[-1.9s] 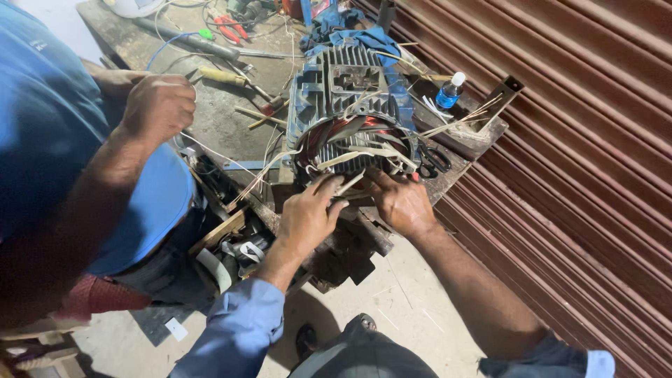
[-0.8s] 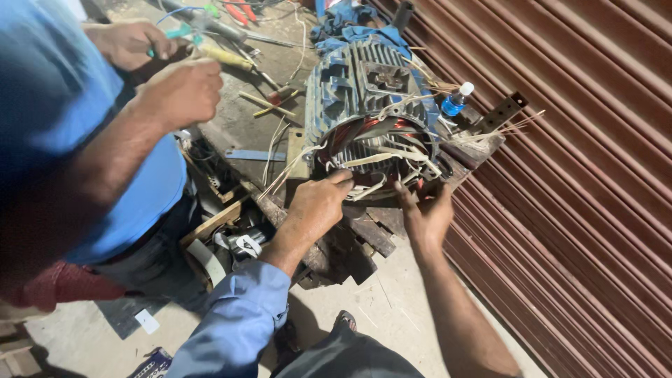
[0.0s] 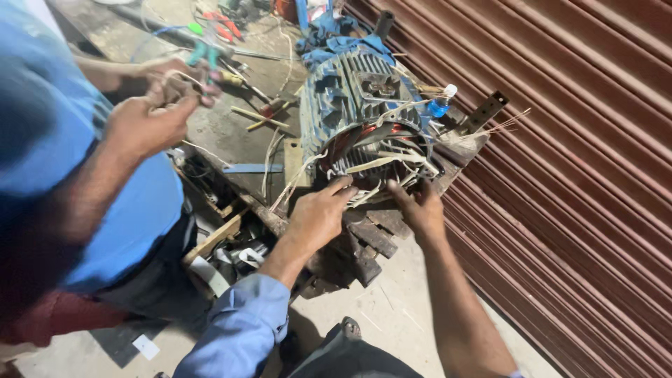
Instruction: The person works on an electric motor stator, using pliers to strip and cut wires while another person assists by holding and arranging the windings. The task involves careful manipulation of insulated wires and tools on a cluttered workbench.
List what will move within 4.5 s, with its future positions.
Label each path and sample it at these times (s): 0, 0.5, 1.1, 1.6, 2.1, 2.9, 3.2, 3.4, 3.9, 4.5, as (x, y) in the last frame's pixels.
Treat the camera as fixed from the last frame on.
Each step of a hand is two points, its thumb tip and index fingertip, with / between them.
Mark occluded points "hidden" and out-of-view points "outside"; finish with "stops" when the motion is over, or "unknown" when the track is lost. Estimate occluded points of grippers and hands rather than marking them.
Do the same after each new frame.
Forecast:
cream sleeved stator lead wires: (380, 162) (377, 162) (385, 166) (375, 170) (371, 171) (377, 174) stops
left hand: (341, 206)/(354, 190) (337, 204)/(342, 212) (343, 191)/(351, 190) (347, 195)/(345, 183) (339, 184)/(328, 186) (337, 184)/(331, 183) (339, 184)/(332, 181) (336, 187)/(328, 186) stops
right hand: (393, 187)/(425, 179) (383, 199)/(380, 184) (384, 209)/(384, 192) (369, 198)/(361, 195) (367, 199)/(356, 194) (377, 206)/(373, 192) (378, 216)/(369, 198) (371, 218)/(366, 196) (383, 192)/(381, 185) (371, 192)/(375, 188)

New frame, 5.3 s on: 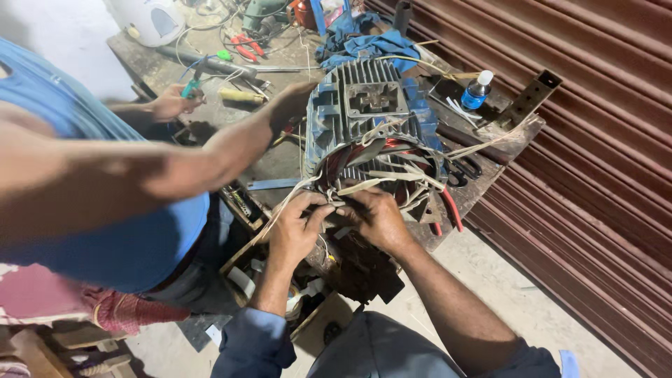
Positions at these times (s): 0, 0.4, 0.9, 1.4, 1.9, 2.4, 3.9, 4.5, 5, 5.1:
cream sleeved stator lead wires: (376, 182) (374, 189) (378, 193) (371, 198) (373, 205) (376, 184) (408, 183) (420, 158) (413, 160) (413, 159)
left hand: (330, 206)/(323, 202) (331, 203)/(327, 197) (319, 194)/(331, 183) (323, 194)/(326, 180) (328, 196)/(324, 176) (329, 213)/(323, 204) (386, 206)/(386, 179) (388, 162)/(381, 125) (389, 162)/(386, 123) (393, 160)/(390, 118)
right hand: (341, 213)/(342, 197) (342, 206)/(341, 198) (344, 209)/(341, 201) (342, 210)/(339, 203) (350, 217)/(345, 207) (354, 227)/(355, 213) (449, 200)/(452, 197) (456, 181)/(453, 167) (427, 197)/(438, 168) (423, 200)/(440, 168)

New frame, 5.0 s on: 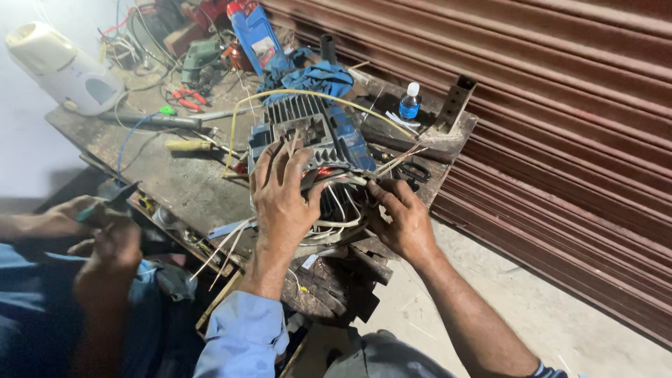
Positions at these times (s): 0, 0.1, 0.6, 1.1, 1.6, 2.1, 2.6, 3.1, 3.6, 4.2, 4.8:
left hand: (324, 186)/(307, 152) (325, 183)/(308, 147) (370, 275)/(368, 266) (369, 216)/(347, 193) (357, 223)/(347, 212) (353, 222)/(342, 201) (356, 218)/(341, 194) (352, 220)/(338, 189) (353, 210)/(344, 192) (368, 191)/(358, 186) (363, 178)/(358, 171)
right hand: (367, 210)/(369, 182) (364, 213)/(370, 182) (361, 209)/(377, 184) (384, 215)/(374, 190) (364, 190)/(368, 188) (359, 188)/(366, 186) (362, 191)/(365, 190) (365, 190)/(366, 187) (372, 195)/(370, 187) (373, 207)/(381, 191) (369, 215)/(374, 192)

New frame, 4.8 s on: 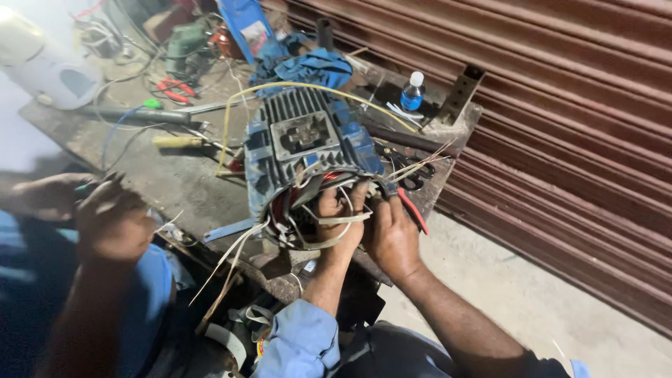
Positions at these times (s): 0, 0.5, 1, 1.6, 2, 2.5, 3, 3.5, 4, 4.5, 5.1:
cream sleeved stator lead wires: (341, 183) (338, 189) (333, 214) (341, 221) (343, 200) (344, 193) (340, 191) (343, 191) (346, 190) (342, 190) (330, 198)
left hand: (364, 186)/(358, 178) (339, 196)/(324, 183) (334, 204)/(328, 204) (334, 238)/(323, 228) (326, 205)/(324, 195) (316, 206)/(325, 198) (315, 202)/(314, 197) (333, 194)/(327, 190) (331, 192)/(315, 189) (330, 187)/(325, 181) (366, 225)/(347, 211)
right hand: (370, 223)/(375, 199) (377, 211)/(381, 199) (369, 222)/(381, 202) (363, 227)/(359, 203) (367, 212)/(371, 203) (371, 204)/(379, 203) (364, 206)/(370, 203) (366, 213)/(361, 198) (376, 206)/(367, 197) (364, 214)/(351, 195) (333, 200)/(346, 194)

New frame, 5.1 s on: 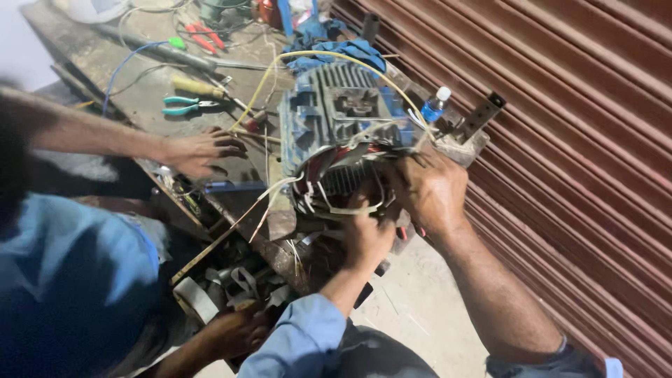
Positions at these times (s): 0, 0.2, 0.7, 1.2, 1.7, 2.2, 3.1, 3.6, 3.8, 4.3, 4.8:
cream sleeved stator lead wires: (373, 168) (367, 168) (366, 166) (367, 162) (369, 166) (378, 186) (369, 214) (378, 190) (374, 185) (378, 172) (380, 168)
left hand: (394, 204)/(379, 187) (399, 184)/(384, 175) (395, 182)/(390, 181) (383, 199)/(386, 182) (385, 188)/(378, 178) (386, 232)/(375, 217) (351, 228)/(336, 211) (349, 192)/(334, 184) (343, 184)/(327, 173) (359, 183)/(332, 163) (356, 174)/(361, 172)
right hand: (384, 167)/(398, 164) (384, 163)/(399, 167) (385, 165)/(391, 164) (382, 163)/(392, 166) (382, 169)/(398, 171) (430, 193)/(438, 189) (388, 225)/(400, 207) (403, 194)/(408, 195) (399, 194)/(402, 186) (394, 179)/(402, 178) (393, 178)/(401, 175)

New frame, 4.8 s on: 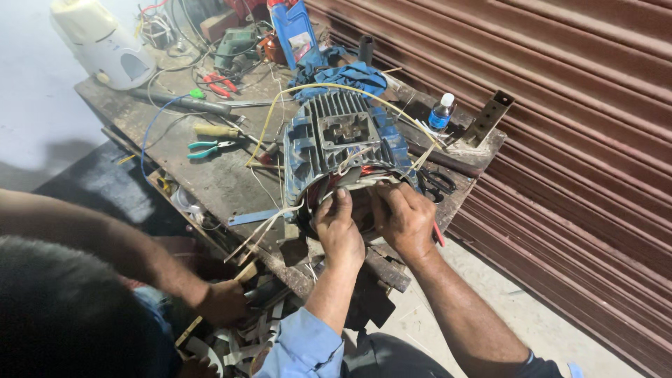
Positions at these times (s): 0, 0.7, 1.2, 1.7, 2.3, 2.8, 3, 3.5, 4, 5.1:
cream sleeved stator lead wires: (362, 184) (368, 179) (379, 184) (378, 183) (380, 184) (377, 182) (374, 185) (382, 185) (376, 189) (362, 184)
left hand: (343, 192)/(348, 188) (340, 187)/(355, 189) (344, 186)/(359, 189) (344, 185)/(358, 181) (342, 190)/(353, 183) (339, 188)/(354, 185) (339, 192)/(353, 190) (340, 186)/(355, 182) (337, 190)/(349, 180) (312, 239)/(291, 223)
right hand: (374, 192)/(379, 189) (391, 210)/(395, 205) (390, 193)/(375, 199) (395, 206)/(388, 205) (392, 197)/(391, 199) (397, 198)/(404, 195) (399, 195)/(407, 197) (431, 203)/(435, 201) (393, 203)/(410, 203) (320, 247)/(322, 223)

